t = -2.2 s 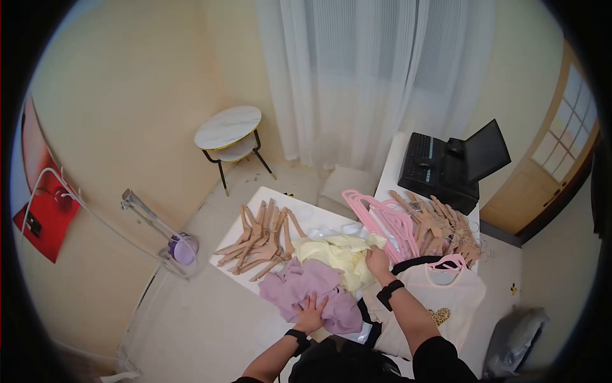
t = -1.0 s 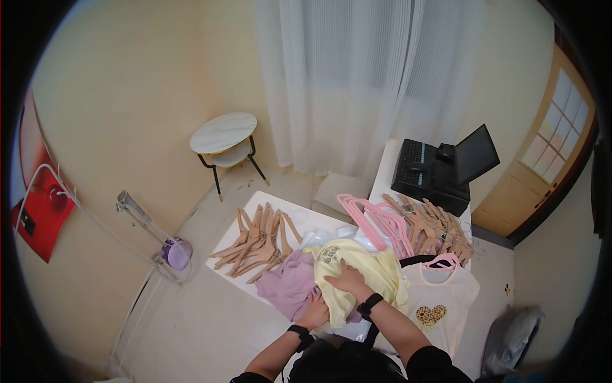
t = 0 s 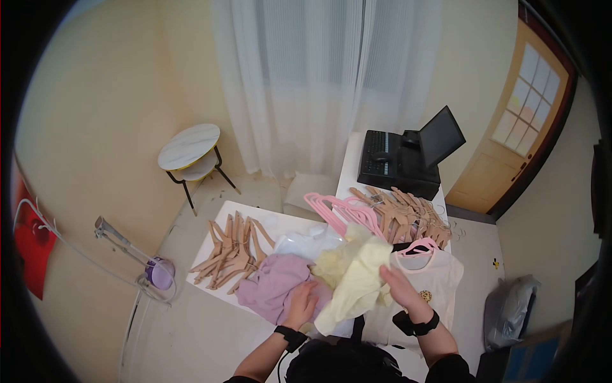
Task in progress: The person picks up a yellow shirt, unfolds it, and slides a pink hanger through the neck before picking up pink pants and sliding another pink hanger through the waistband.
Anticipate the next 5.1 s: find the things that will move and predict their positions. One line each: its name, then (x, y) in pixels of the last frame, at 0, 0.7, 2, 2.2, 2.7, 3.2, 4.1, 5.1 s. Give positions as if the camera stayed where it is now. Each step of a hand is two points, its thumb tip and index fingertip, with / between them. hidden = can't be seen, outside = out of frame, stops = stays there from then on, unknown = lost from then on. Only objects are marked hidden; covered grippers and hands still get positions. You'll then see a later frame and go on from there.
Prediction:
pale yellow printed T-shirt: (359, 278) (359, 284) (378, 229) (448, 218) (509, 237) (450, 289) (372, 315) (361, 314)
pale yellow printed T-shirt: (335, 263) (340, 266) (273, 287) stops
left hand: (316, 297)/(316, 285) (353, 309)/(354, 306) (300, 300)/(291, 285) (302, 297)/(293, 284) (348, 297)/(348, 278) (408, 325)/(416, 294) (373, 323)/(376, 291) (341, 287)/(339, 277)
right hand: (382, 265)/(370, 263) (378, 297)/(388, 282) (431, 215)/(422, 197) (531, 219)/(520, 193) (546, 231)/(535, 209) (499, 255)/(481, 255) (406, 306)/(397, 294) (387, 304)/(393, 299)

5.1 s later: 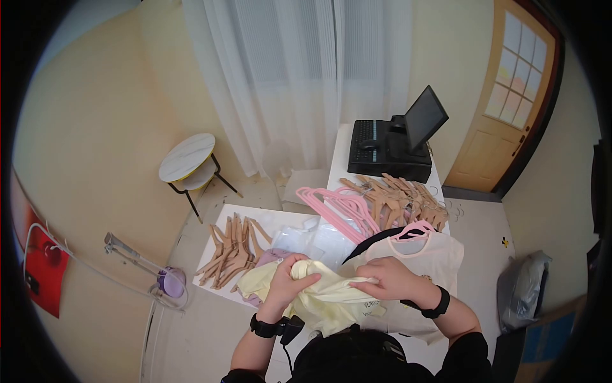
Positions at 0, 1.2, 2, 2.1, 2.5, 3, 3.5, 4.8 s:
pale yellow printed T-shirt: (333, 297) (330, 298) (348, 308) (347, 308) (342, 305) (346, 304) (332, 304) (340, 303)
pink hanger with metal hook: hidden hidden hidden hidden (335, 207) (336, 203) (333, 197) (368, 276)
left hand: (312, 271)/(311, 261) (280, 270)/(278, 275) (310, 303)/(307, 300) (307, 306)/(305, 303) (301, 324)/(307, 312) (301, 316)/(302, 303) (286, 292)/(284, 283) (319, 258)/(321, 247)
right hand: (354, 286)/(364, 281) (381, 317)/(378, 314) (376, 257)/(377, 256) (377, 241)/(378, 238) (373, 228)/(376, 226) (365, 216)/(367, 214) (382, 213)/(390, 219) (410, 300)/(417, 305)

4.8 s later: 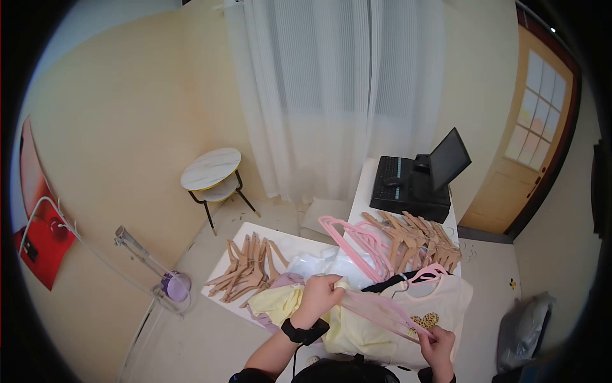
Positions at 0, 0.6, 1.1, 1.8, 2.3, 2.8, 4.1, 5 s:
pale yellow printed T-shirt: (356, 330) (348, 316) (350, 320) (367, 328) (367, 331) (382, 321) (390, 326) (450, 310)
pink hanger with metal hook: (384, 308) (395, 301) (400, 303) (400, 301) (413, 291) (426, 268) (399, 292) (417, 225)
left hand: (342, 288)/(345, 278) (319, 259)/(319, 248) (323, 256)/(318, 242) (362, 269)/(362, 256) (374, 267)/(379, 248) (373, 274)/(360, 268) (359, 309)/(350, 306) (337, 273)/(328, 274)
right hand: (420, 332)/(427, 337) (442, 332)/(446, 339) (452, 338)/(457, 344) (436, 343)/(438, 351) (452, 330)/(453, 335) (388, 330)/(413, 311) (427, 303)/(432, 308) (452, 312)/(458, 285)

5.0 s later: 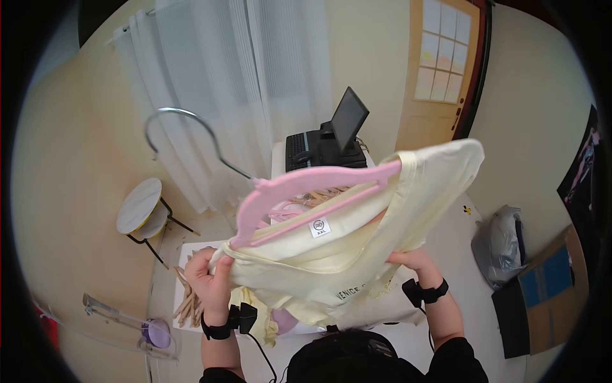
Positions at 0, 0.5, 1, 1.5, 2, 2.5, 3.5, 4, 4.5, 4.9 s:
pale yellow printed T-shirt: (349, 259) (405, 242) (395, 271) (381, 263) (369, 272) stops
pale yellow printed T-shirt: (258, 316) (258, 316) (258, 316) (258, 316) (258, 316) (258, 316) (281, 308) (302, 289) (328, 284) (334, 294)
pink hanger with metal hook: (306, 187) (321, 177) (361, 221) (365, 228) stops
left hand: (228, 255)/(224, 259) (262, 242)/(263, 248) (323, 250)/(319, 255) (341, 286)/(341, 271) (321, 299)/(319, 288) (287, 324)/(285, 311) (317, 315)/(311, 295) (267, 312)/(266, 297) (291, 312)/(298, 308) (315, 313)/(319, 307)
right hand: (381, 258)/(379, 231) (417, 320)/(412, 304) (441, 335)/(444, 336) (412, 304)/(426, 294) (376, 305)/(377, 293) (351, 307)/(351, 293) (316, 295)/(316, 278) (354, 249)/(343, 244) (369, 254)/(354, 247) (340, 265)/(353, 275)

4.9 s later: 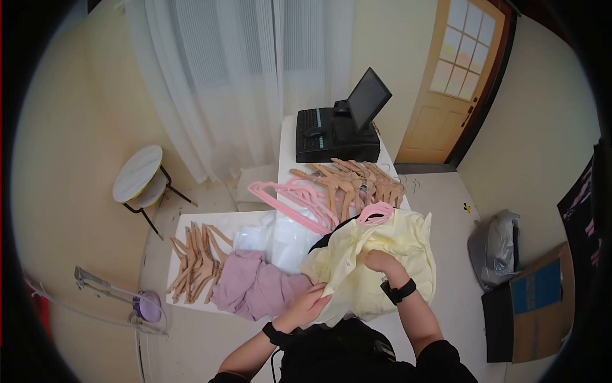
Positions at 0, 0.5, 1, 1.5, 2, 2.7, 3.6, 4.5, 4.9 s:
pale yellow printed T-shirt: (349, 278) (353, 290) (351, 291) (345, 269) (302, 284) (317, 300) (305, 297) (301, 298) (300, 302)
pink hanger with metal hook: hidden hidden hidden hidden hidden (292, 197) (291, 193) (289, 183) (302, 195)
left hand: (331, 297)/(335, 291) (344, 286)/(343, 276) (331, 264)/(325, 262) (268, 236)/(260, 240) (223, 238)/(214, 242) (291, 291)/(292, 279) (303, 318)/(301, 297) (302, 318)/(299, 303) (263, 281)/(261, 272)
right hand: (356, 247)/(365, 258) (360, 289)/(366, 294) (381, 301)/(382, 298) (406, 249)/(403, 239) (381, 242)/(369, 237) (343, 282)/(340, 276) (328, 216)/(329, 216) (324, 196)/(329, 204) (373, 207)/(379, 214)

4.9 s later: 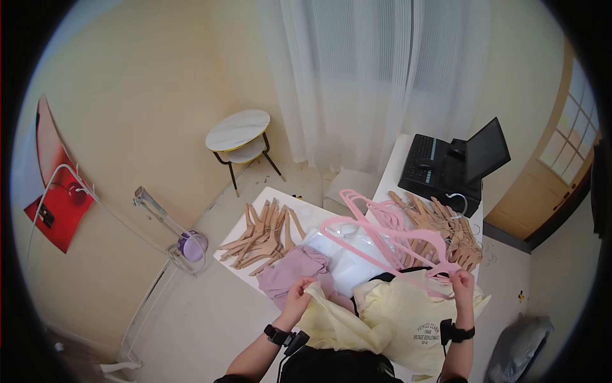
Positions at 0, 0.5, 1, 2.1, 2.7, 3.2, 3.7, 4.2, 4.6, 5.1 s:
pale yellow printed T-shirt: (337, 326) (336, 324) (338, 331) (334, 334) (336, 331) (338, 324) (350, 338) (350, 336) (344, 322) (359, 319)
pink hanger with metal hook: (397, 239) (409, 314) (413, 341) (406, 354) (409, 349) (404, 322) (436, 335) (427, 316) (424, 317) (392, 304)
left hand: (316, 294)/(319, 285) (334, 271)/(335, 263) (355, 267)/(357, 250) (351, 262)/(349, 242) (358, 256)/(360, 243) (391, 297)/(395, 282) (377, 295)/(367, 288) (355, 291)/(340, 284) (352, 292)/(339, 286) (330, 291)/(321, 285)
right hand: (450, 273)/(451, 282) (462, 337)/(465, 345) (453, 355)/(455, 363) (448, 368)/(448, 378) (443, 367)/(442, 376) (419, 349)/(417, 358) (446, 342)/(461, 338) (389, 315)/(411, 299) (377, 317)/(386, 300) (430, 315)/(437, 317)

